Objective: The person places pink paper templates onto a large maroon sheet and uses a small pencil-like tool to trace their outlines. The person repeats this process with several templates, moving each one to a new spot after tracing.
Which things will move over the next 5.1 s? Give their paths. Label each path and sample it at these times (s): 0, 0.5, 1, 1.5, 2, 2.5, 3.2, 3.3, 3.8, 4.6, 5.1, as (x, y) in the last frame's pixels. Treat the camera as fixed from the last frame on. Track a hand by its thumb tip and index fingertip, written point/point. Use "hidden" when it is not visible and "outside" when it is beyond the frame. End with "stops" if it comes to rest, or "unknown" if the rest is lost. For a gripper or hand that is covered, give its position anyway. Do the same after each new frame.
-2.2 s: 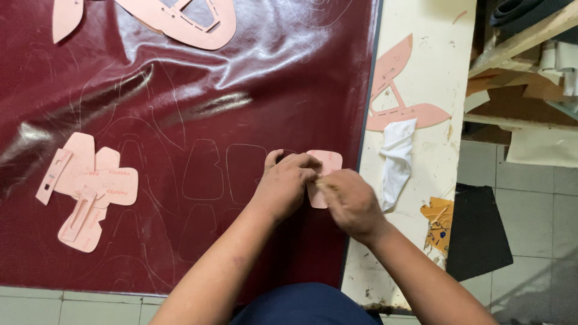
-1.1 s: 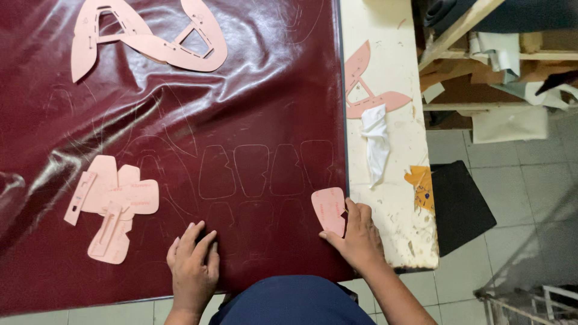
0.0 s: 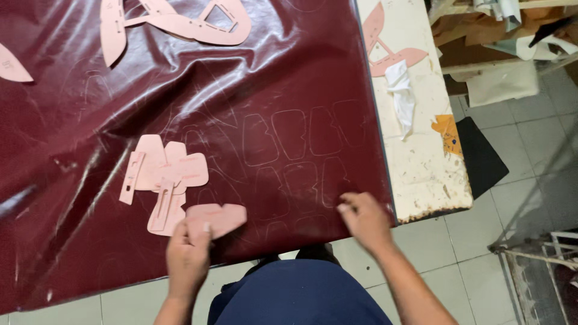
small notched pink paper template: (216, 220) (225, 190) (224, 190) (224, 190) (228, 189) (249, 207) (217, 183) (218, 183) (258, 202) (253, 200) (254, 214)
thin pencil-like tracing tool: hidden hidden hidden hidden hidden hidden hidden hidden hidden (337, 171) (294, 164)
left hand: (207, 227)/(204, 224) (209, 204)/(207, 192) (207, 203)/(206, 190) (208, 202)/(206, 191) (211, 200)/(211, 190) (230, 214)/(231, 205) (221, 196)/(216, 186) (222, 195)/(217, 186) (239, 205)/(240, 189) (231, 206)/(234, 195) (238, 216)/(234, 205)
right hand: (342, 206)/(345, 197) (368, 175)/(373, 171) (369, 175)/(374, 171) (369, 173)/(374, 170) (370, 173)/(375, 169) (368, 170)/(372, 167) (378, 193)/(379, 201) (375, 210)/(375, 222) (347, 239)/(343, 249) (324, 167)/(315, 179) (281, 162)/(279, 160)

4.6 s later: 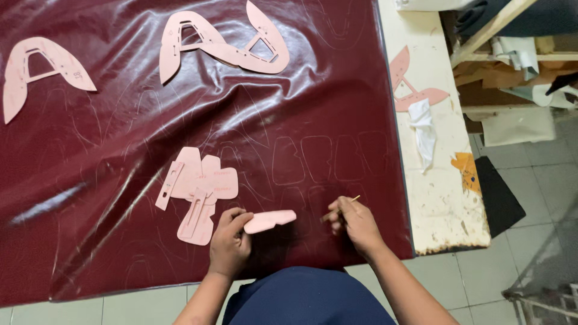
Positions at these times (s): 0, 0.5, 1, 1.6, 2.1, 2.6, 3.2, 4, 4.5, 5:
small notched pink paper template: (268, 221) (268, 238) (271, 243) (264, 234) (264, 234) (258, 233) (257, 235) (265, 240) (319, 163) (315, 157)
thin pencil-like tracing tool: (350, 201) (311, 191) (312, 196) (336, 156) (362, 171) (374, 199) (393, 167) (393, 169) hidden hidden
pink U-shaped template with crossbar: (252, 42) (252, 42) (252, 42) (252, 42) (252, 42) (252, 42) (252, 42) (252, 42) (252, 42) (265, 28)
left hand: (247, 226)/(251, 215) (252, 236)/(250, 225) (252, 239)/(252, 228) (252, 239)/(250, 231) (252, 240)/(250, 232) (248, 240)/(248, 232) (247, 243)/(246, 233) (247, 248)/(253, 234) (278, 146)/(282, 123) (255, 82)/(254, 63)
right hand: (339, 196)/(328, 207) (298, 188)/(297, 186) (304, 194)/(302, 193) (326, 150)/(327, 149) (349, 165)/(350, 163) (362, 192)/(364, 191) (381, 156)/(385, 156) (393, 149)/(383, 157) (329, 150)/(326, 148) (344, 102)/(353, 86)

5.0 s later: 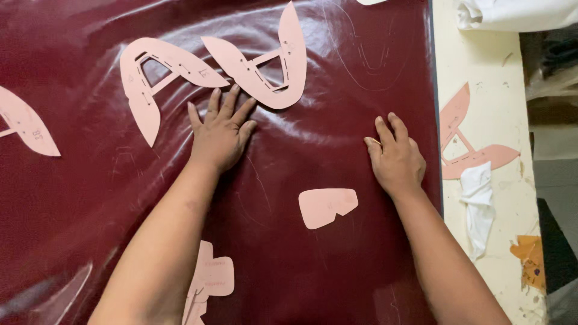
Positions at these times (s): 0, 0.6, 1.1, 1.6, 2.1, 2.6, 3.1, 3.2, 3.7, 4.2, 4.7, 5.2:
small notched pink paper template: (327, 207) (317, 205) (290, 176) (290, 174) (291, 175) (291, 176) (291, 176) (291, 176) (292, 176) (293, 172) stops
thin pencil-like tracing tool: hidden hidden (314, 176) (317, 174) (317, 169) (317, 170) (316, 170) (316, 170) (315, 170) (295, 172) (284, 198) (284, 178)
left hand: (256, 121)/(255, 94) (268, 175)/(262, 147) (272, 194)/(264, 160) (276, 198)/(265, 158) (281, 205)/(267, 158) (282, 205)/(267, 159) (282, 206)/(266, 159) (281, 206)/(266, 159) (280, 206)/(281, 167) (323, 214)/(315, 187) (325, 230)/(328, 209) (319, 215)/(315, 202)
right hand: (367, 141)/(379, 120) (332, 209)/(339, 206) (302, 183)/(306, 168) (303, 187)/(304, 156) (304, 189)/(306, 156) (305, 191)/(306, 158) (304, 190)/(306, 158) (304, 190)/(306, 158) (305, 190)/(308, 159) (292, 178)/(292, 176) (280, 200)/(282, 196) (278, 182)/(281, 179)

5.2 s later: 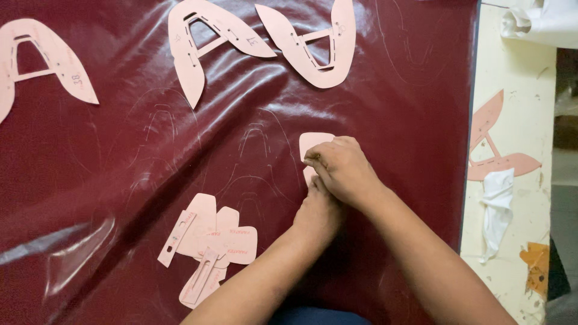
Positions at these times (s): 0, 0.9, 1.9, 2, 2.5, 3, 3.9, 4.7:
small notched pink paper template: (313, 155) (315, 159) (320, 159) (320, 159) (320, 159) (316, 158) (350, 163) (349, 164)
thin pencil-like tracing tool: (312, 159) (321, 130) (336, 189) (338, 190) (324, 191) hidden hidden hidden
left hand: (333, 203)/(330, 190) (327, 192)/(323, 183) (311, 181)/(313, 179) (307, 178)/(311, 179) (303, 174)/(310, 178) (306, 176)/(305, 160) (325, 183)/(324, 162) (331, 186)/(329, 171)
right hand: (307, 162)/(309, 159) (314, 130)/(317, 132) (335, 191)/(335, 189) (334, 192)/(334, 190) (319, 194)/(319, 191) (323, 169)/(334, 132) (371, 192)/(369, 178) (364, 187)/(364, 165)

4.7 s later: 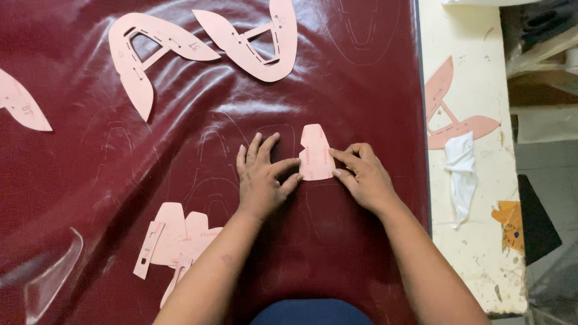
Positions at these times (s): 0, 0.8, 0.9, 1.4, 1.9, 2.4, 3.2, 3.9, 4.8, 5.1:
thin pencil-like tracing tool: hidden (348, 168) (349, 169) hidden hidden hidden (313, 137) (324, 120) (342, 180) (323, 183)
left hand: (301, 178)/(297, 163) (301, 177)/(298, 163) (301, 178)/(299, 163) (301, 178)/(298, 164) (327, 185)/(319, 164) (333, 204)/(332, 183) (328, 184)/(320, 163) (320, 192)/(319, 182) (315, 154)/(319, 160) (314, 153)/(321, 159)
right hand: (335, 174)/(332, 152) (335, 176)/(333, 154) (334, 175)/(333, 153) (334, 176)/(333, 154) (339, 156)/(334, 148) (302, 166)/(303, 168) (306, 140)/(308, 138) (319, 121)/(320, 121) (339, 182)/(340, 179) (319, 186)/(319, 182)

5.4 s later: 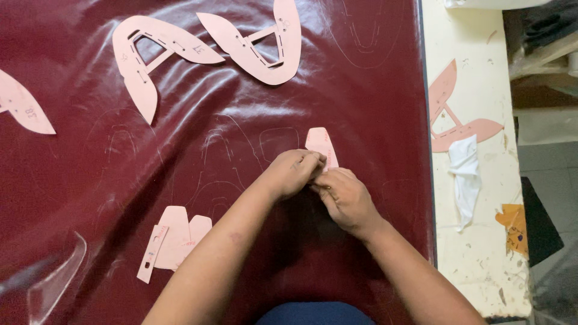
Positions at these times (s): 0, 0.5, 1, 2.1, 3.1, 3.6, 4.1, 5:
small notched pink paper template: (323, 154) (319, 157) (356, 142) (344, 152) stops
thin pencil-like tracing tool: (321, 186) hidden hidden hidden (372, 161) (372, 161) (372, 161) hidden
left hand: (316, 156)/(323, 162) (300, 180)/(296, 182) (304, 177)/(298, 181) (297, 174)/(287, 175) (338, 177)/(325, 156) (338, 175)/(317, 155) (337, 175)/(315, 157) (342, 180)/(343, 174)
right hand: (318, 188)/(316, 183) (318, 176)/(324, 126) (370, 166)/(374, 159) (374, 186)/(377, 175) (358, 165)/(358, 145) (357, 164)/(359, 141) (359, 164)/(359, 141) (370, 152)/(366, 139)

